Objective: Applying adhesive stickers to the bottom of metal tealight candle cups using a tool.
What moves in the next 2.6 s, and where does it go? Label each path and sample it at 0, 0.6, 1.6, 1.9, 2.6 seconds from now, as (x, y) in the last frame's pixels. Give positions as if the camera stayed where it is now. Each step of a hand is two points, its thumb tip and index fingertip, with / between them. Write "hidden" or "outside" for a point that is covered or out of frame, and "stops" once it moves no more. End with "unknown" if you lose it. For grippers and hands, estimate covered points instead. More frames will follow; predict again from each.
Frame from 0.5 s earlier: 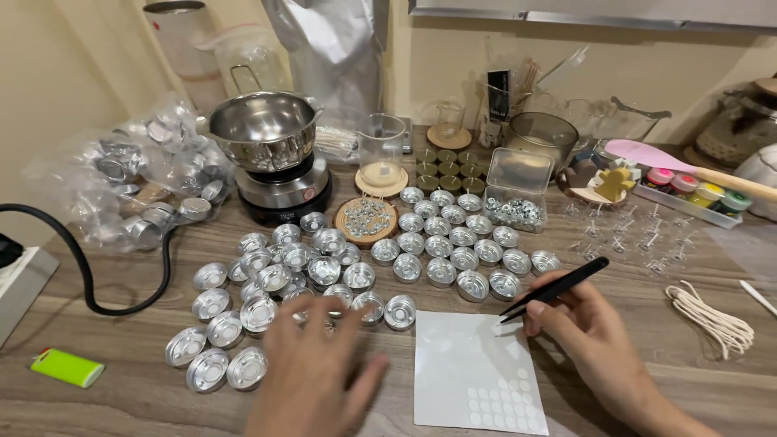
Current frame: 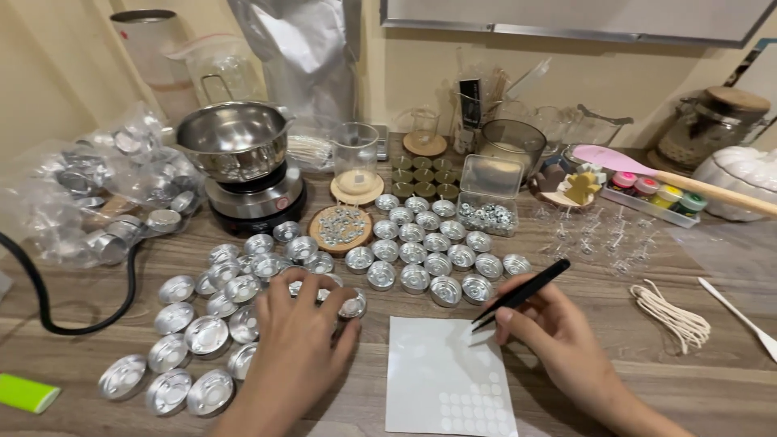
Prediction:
black tweezers: (522, 293) outside outside (684, 252) (548, 270)
white sticker sheet: (448, 375) (578, 376) (729, 286) (721, 279) (690, 251)
left hand: (356, 324)/(352, 299) (539, 389)/(535, 358) (538, 378)/(539, 351) (529, 378)/(525, 363) (295, 266)/(285, 251)
right hand: (505, 317)/(500, 297) (732, 231)/(734, 216) (774, 292)/outside (673, 260)/(665, 253) (557, 293)/(572, 292)

